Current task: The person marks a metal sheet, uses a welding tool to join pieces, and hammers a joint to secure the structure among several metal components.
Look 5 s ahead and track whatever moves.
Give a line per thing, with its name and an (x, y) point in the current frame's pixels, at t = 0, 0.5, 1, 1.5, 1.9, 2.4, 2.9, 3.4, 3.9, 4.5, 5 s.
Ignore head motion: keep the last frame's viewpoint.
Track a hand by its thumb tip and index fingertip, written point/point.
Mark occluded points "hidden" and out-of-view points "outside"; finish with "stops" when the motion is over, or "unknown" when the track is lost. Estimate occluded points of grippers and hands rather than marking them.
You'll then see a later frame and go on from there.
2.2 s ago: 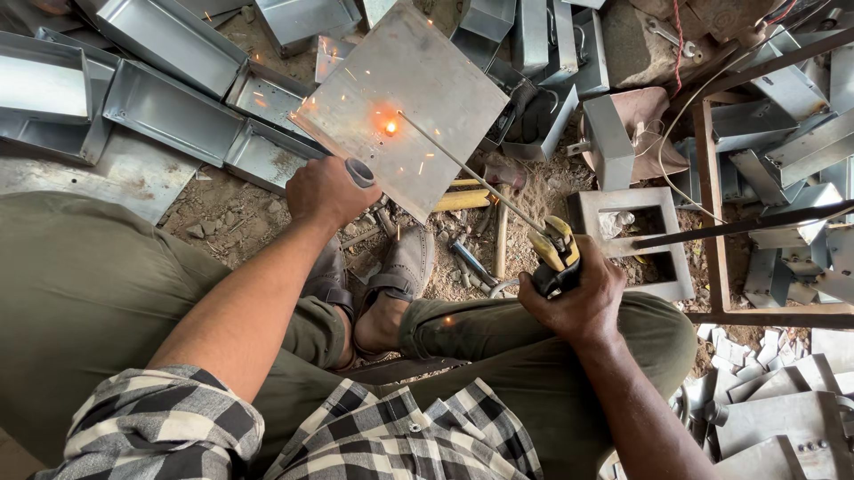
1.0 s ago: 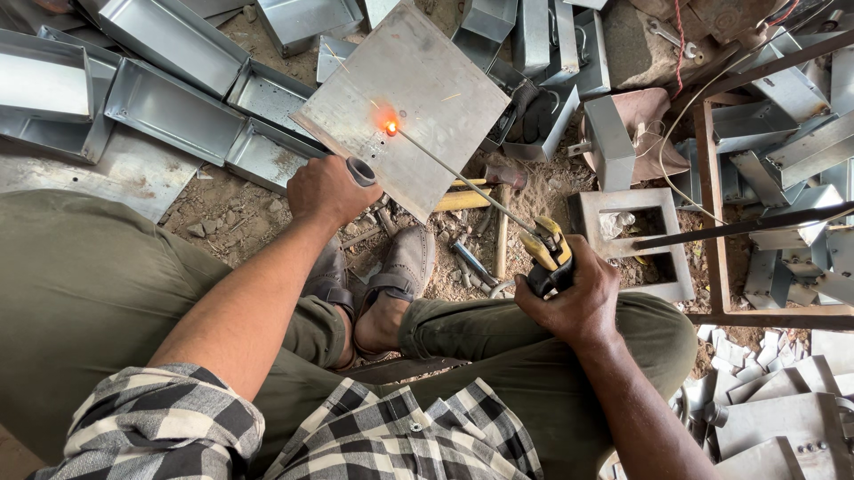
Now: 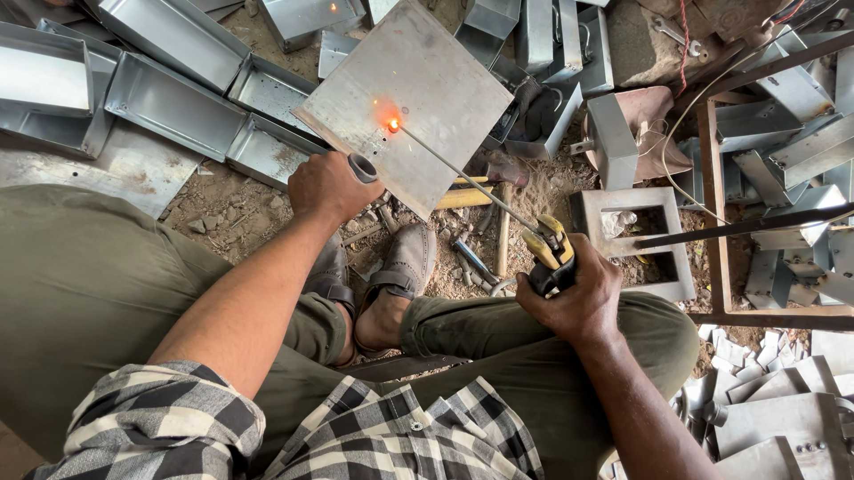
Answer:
square metal plate with pipe socket: (404, 107) (403, 106) (403, 107) (405, 108) (403, 108) (409, 106) (410, 105) (413, 103) (416, 83) (427, 83) (420, 89)
yellow and black welding electrode holder with rod: (551, 253) (550, 251) (570, 252) (551, 250) (547, 249) (598, 245) (756, 227) (741, 306) (656, 408) (605, 431) (618, 421)
left hand: (376, 187)/(352, 181) (375, 187)/(351, 181) (378, 184)/(355, 177) (376, 183)/(351, 177) (374, 181)/(351, 177) (377, 179)/(350, 179) (381, 180)/(358, 176) (381, 181)/(357, 178) (370, 163)/(348, 148) (367, 156)/(343, 146) (371, 166)/(342, 156)
right hand: (523, 273)/(552, 249) (520, 273)/(548, 244) (531, 263)/(565, 237) (521, 272)/(550, 241) (523, 272)/(549, 239) (555, 257)/(600, 225) (689, 244)/(729, 229) (730, 301)/(719, 296) (662, 399)/(655, 398) (610, 416)/(601, 419) (614, 382)/(641, 393)

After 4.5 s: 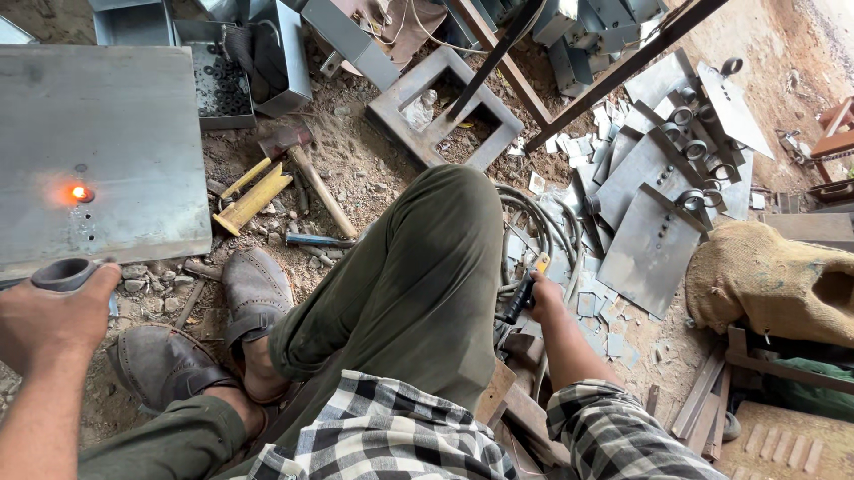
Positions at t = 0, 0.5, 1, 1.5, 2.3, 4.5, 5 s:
square metal plate with pipe socket: (93, 157) (91, 169) (71, 177) (72, 203) (90, 222) (91, 223) (81, 224)
yellow and black welding electrode holder with rod: (528, 284) (525, 273) (522, 261) hidden hidden hidden hidden
wooden-handled hammer: (306, 167) (306, 167) (306, 167) (304, 176) (203, 74) (176, 225) outside
left hand: (110, 273)/(77, 285) (121, 279)/(84, 296) (124, 288)/(84, 316) (121, 304)/(96, 320) (120, 319)/(101, 325) (140, 305)/(120, 325) (128, 312)/(119, 328)
right hand: (529, 266)/(525, 274) (505, 245)/(529, 235) (380, 257)/(394, 235) (326, 223)/(334, 201) (224, 135)/(250, 147) (206, 245)/(241, 242) (68, 93)/(105, 133)

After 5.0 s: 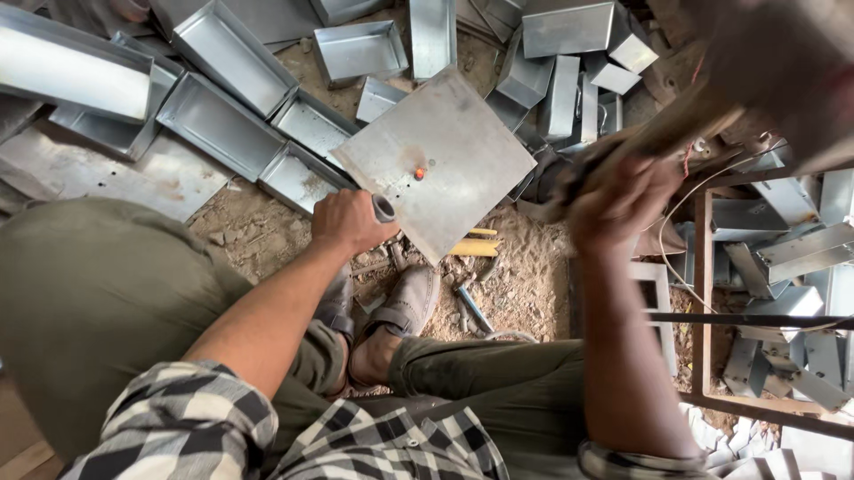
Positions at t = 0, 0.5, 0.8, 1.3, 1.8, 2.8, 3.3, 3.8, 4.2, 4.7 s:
wooden-handled hammer: (707, 100) (549, 146) (718, 163) (466, 159) (444, 190) (703, 189) (626, 79) (638, 141) (469, 178) (497, 164)
right hand: (618, 164)/(574, 176) (531, 190)/(514, 207) (628, 208)/(578, 200) (470, 203)/(479, 235) (450, 227)/(468, 249) (536, 178)/(537, 156) (591, 127)/(578, 163) (572, 178)/(555, 181) (459, 210)/(477, 235) (460, 190)/(476, 211)

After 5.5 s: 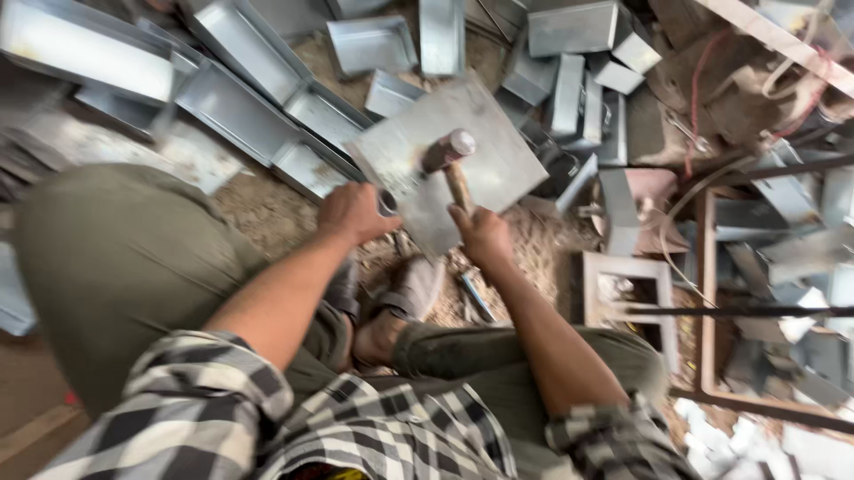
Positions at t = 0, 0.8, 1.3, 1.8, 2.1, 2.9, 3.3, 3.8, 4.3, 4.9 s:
square metal plate with pipe socket: (446, 163) (452, 162) (459, 160) (449, 162) (454, 166) (458, 172) (468, 157) (459, 162) (447, 161) (454, 157)
wooden-handled hammer: (455, 173) (496, 168) (457, 186) (494, 170) (588, 136) (641, 142) (493, 161) (468, 185) (532, 186) (553, 265)
left hand: (403, 220)/(378, 212) (403, 221)/(382, 213) (406, 224)/(382, 219) (403, 219)/(384, 213) (404, 222)/(387, 216) (403, 219)/(384, 214) (414, 221)/(386, 206) (408, 223)/(384, 214) (410, 213)/(387, 202) (409, 214)/(382, 189)
right hand: (458, 215)/(480, 233) (487, 197)/(492, 216) (456, 214)/(481, 228) (491, 195)/(492, 221) (502, 185)/(508, 200) (567, 166)/(558, 186) (489, 191)/(493, 209) (494, 207)/(491, 222) (520, 213)/(527, 241) (546, 270)/(550, 289)

